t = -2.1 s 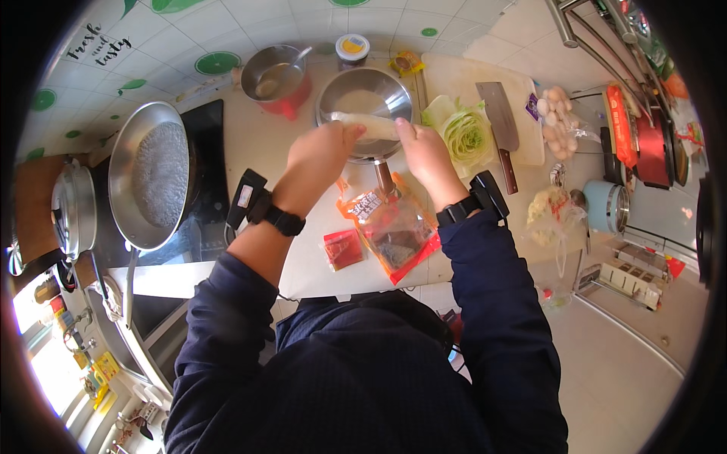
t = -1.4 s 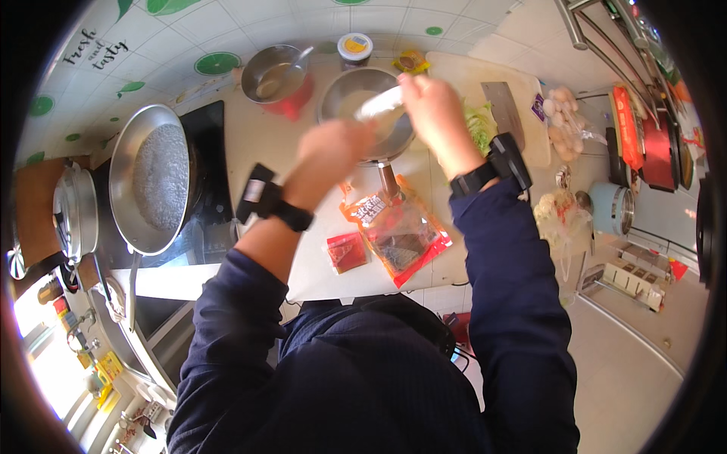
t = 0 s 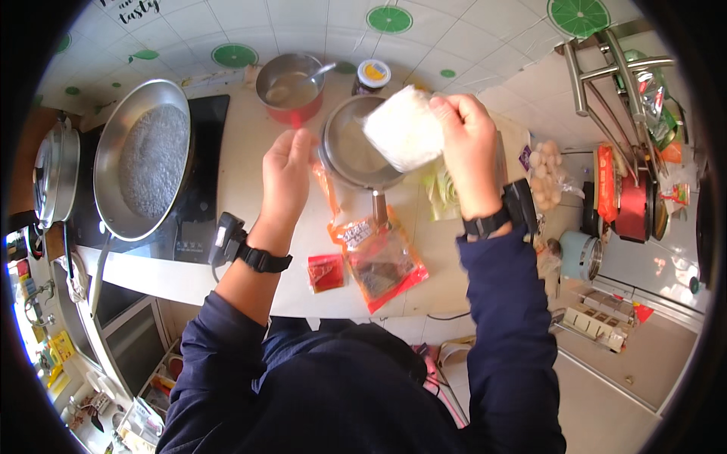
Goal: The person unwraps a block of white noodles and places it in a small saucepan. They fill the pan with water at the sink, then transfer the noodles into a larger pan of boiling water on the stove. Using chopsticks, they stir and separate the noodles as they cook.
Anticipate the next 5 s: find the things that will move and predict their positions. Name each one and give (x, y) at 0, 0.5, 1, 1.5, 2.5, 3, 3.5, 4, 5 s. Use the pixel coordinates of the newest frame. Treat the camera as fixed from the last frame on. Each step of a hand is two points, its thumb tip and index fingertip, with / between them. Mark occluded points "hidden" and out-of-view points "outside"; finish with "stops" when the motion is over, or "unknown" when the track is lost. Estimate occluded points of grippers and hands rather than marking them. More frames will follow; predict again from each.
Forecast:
block of white noodles: (404, 129) (434, 171) (386, 211) (386, 231) (397, 189) (391, 148) (369, 141) (385, 130) (381, 131)
clear plastic noodle wrapper: (407, 127) (436, 168) (395, 205) (390, 227) (395, 184) (401, 148) (386, 141) (393, 134) (386, 129)
left hand: (312, 124)/(324, 137) (392, 170)/(396, 165) (406, 163)/(405, 170) (396, 181)/(390, 184) (333, 186)/(334, 167) (353, 162)/(360, 154) (392, 166)/(396, 165) (387, 156)/(387, 152) (358, 139)/(358, 135)
right hand: (436, 102)/(438, 108) (484, 126)/(470, 132) (421, 195)/(431, 185) (399, 196)/(403, 196) (448, 192)/(438, 191) (450, 153)/(441, 147) (429, 163)/(420, 162) (436, 160)/(428, 159) (417, 120)/(413, 122)

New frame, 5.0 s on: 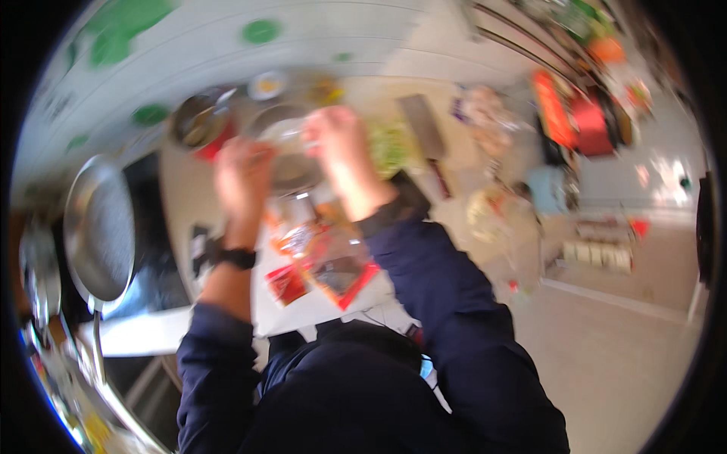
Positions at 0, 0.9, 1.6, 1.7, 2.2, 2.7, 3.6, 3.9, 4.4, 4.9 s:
block of white noodles: (289, 136) hidden (278, 153) (278, 153) (279, 152) (275, 159) outside outside (108, 447) (95, 411)
clear plastic noodle wrapper: (289, 134) (309, 125) (270, 114) (314, 108) (402, 232) (411, 234) hidden hidden hidden hidden
small steel saucepan with wooden handle: (284, 148) (284, 148) (284, 148) (282, 147) (281, 142) (277, 144) (146, 451) (142, 449) (112, 437) (99, 397)
left hand: (269, 152)/(266, 148) (287, 136)/(287, 133) (301, 208)/(305, 212) (315, 199)/(320, 207) (317, 186)/(312, 198) (308, 222)/(306, 228) outside outside (129, 445)/(131, 441) (111, 409)/(113, 409)
right hand: (313, 114)/(311, 118) (293, 153)/(298, 152) (305, 101)/(316, 101) (361, 108)/(365, 109) (407, 244)/(410, 242) (419, 239)/(426, 232) (142, 385)/(138, 377) (104, 439)/(103, 436) unknown

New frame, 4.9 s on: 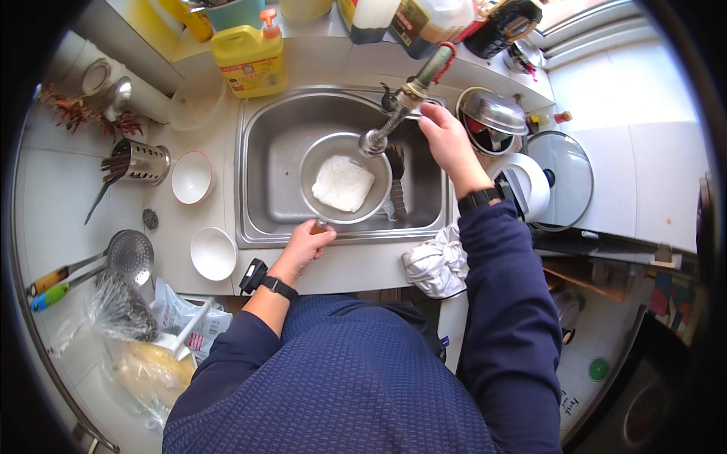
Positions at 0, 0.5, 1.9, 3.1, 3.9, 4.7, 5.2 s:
block of white noodles: (343, 184) (349, 154) (360, 158) (357, 142) (331, 158) (347, 162) (369, 195)
small steel saucepan with wooden handle: (345, 178) (362, 163) (381, 161) (384, 148) (341, 154) (345, 163) (364, 193)
pair of brown wooden chopsticks: hidden hidden hidden (85, 163) (334, 386) (389, 96) (455, 251)
left hand: (335, 234)/(331, 232) (349, 207)/(344, 204) (366, 205)/(363, 204) (351, 213)/(350, 211) (329, 203)/(326, 201) (331, 214)/(326, 211) (341, 247)/(337, 242)
right hand: (419, 118)/(420, 105) (379, 108)/(377, 96) (366, 110)/(365, 145) (92, 139)/(88, 132) (342, 416)/(324, 373) (404, 121)/(408, 105) (466, 257)/(446, 250)

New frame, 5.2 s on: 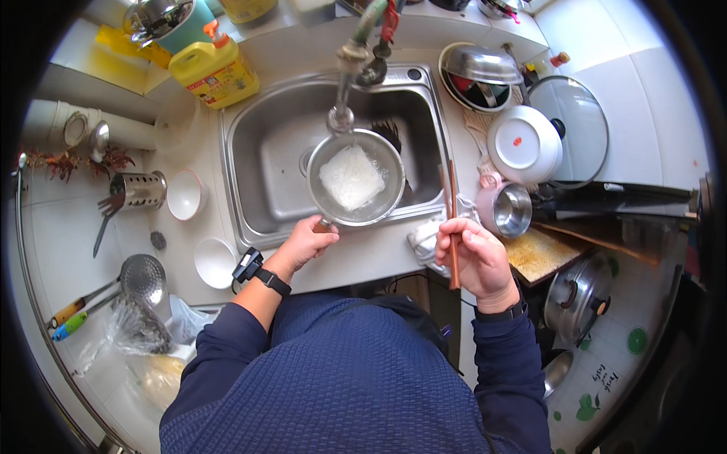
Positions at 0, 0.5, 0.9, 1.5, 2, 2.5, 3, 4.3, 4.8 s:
block of white noodles: (352, 177) (411, 232) (413, 234) (377, 230) (368, 229) (339, 231) (372, 215) (375, 226) (380, 233)
small steel saucepan with wooden handle: (356, 177) (416, 230) (417, 232) (390, 229) (381, 221) (377, 215) (378, 214) (387, 228) (393, 233)
pair of brown wooden chopsticks: (452, 225) (469, 284) (482, 273) (455, 242) (422, 264) (384, 307) (406, 282) (434, 272) (460, 286)
left hand: (339, 236)/(335, 232) (391, 288)/(388, 283) (387, 291)/(384, 285) (350, 284)/(349, 278) (343, 277)/(341, 270) (338, 274)/(339, 267) (337, 274)/(338, 266) (337, 289)/(341, 279) (337, 302)/(339, 292)
right hand: (466, 230)/(441, 225) (511, 290)/(470, 266) (492, 288)/(480, 263) (481, 234)/(466, 236) (440, 280)/(438, 273) (384, 321)/(392, 312) (410, 286)/(415, 281) (441, 271)/(438, 261) (502, 293)/(489, 277)

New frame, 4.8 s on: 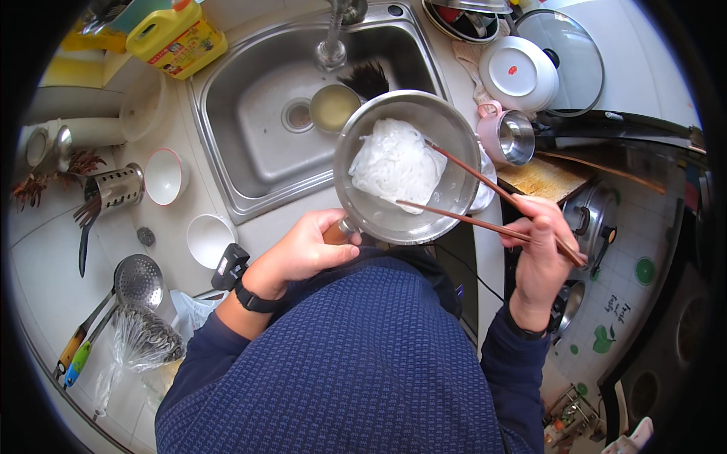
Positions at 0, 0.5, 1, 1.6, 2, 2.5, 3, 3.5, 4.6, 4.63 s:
block of white noodles: (398, 166) (417, 179) (431, 189) (432, 203) (404, 153) (405, 116) (417, 93) (420, 115) hidden hidden
small steel saucepan with wooden handle: (407, 167) (418, 186) (430, 197) (427, 202) (403, 154) (413, 116) (438, 98) (455, 143) (467, 437) (465, 445)
pair of brown wooden chopsticks: (494, 213) (532, 253) (530, 266) (515, 260) (486, 202) (481, 121) (469, 57) (499, 145) hidden hidden
left hand: (358, 253)/(357, 242) (347, 293)/(347, 279) (347, 308)/(350, 292) (347, 301)/(352, 288) (338, 247)/(342, 237) (358, 211)/(368, 205) (389, 201)/(402, 193) (388, 245)/(396, 237) outside/(404, 453) outside
right hand: (542, 215)/(522, 201) (610, 300)/(581, 265) (620, 325)/(594, 292) (592, 297)/(559, 279) (552, 215)/(524, 211) (493, 83)/(490, 106) (430, 28)/(462, 55) (518, 125)/(516, 137) outside outside

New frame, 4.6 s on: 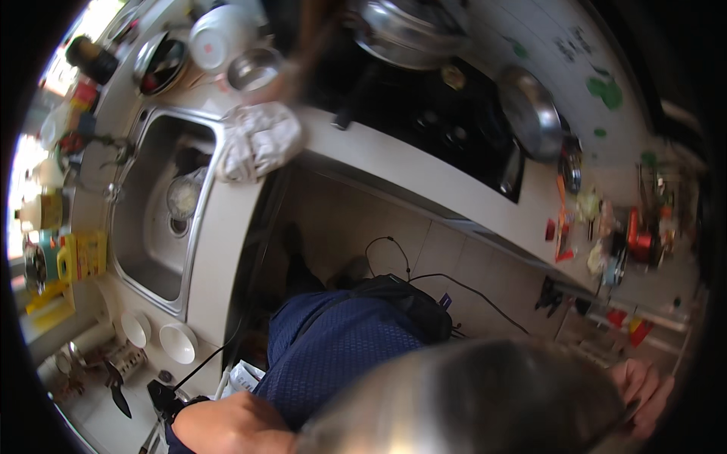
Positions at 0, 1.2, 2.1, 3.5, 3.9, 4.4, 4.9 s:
block of white noodles: hidden (543, 127) (547, 146) (530, 118) (528, 125) (531, 125) (527, 121)
small steel saucepan with wooden handle: (466, 403) (549, 131) (548, 129) (455, 103) (460, 104) stops
pair of brown wooden chopsticks: hidden (572, 176) (566, 168) (560, 153) (551, 155) (557, 160) (544, 131)
left hand: outside (521, 145)/(515, 142) (524, 135)/(521, 131) (443, 160)/(443, 154) (447, 158)/(449, 153) (452, 155)/(453, 152) (454, 156)/(456, 153)

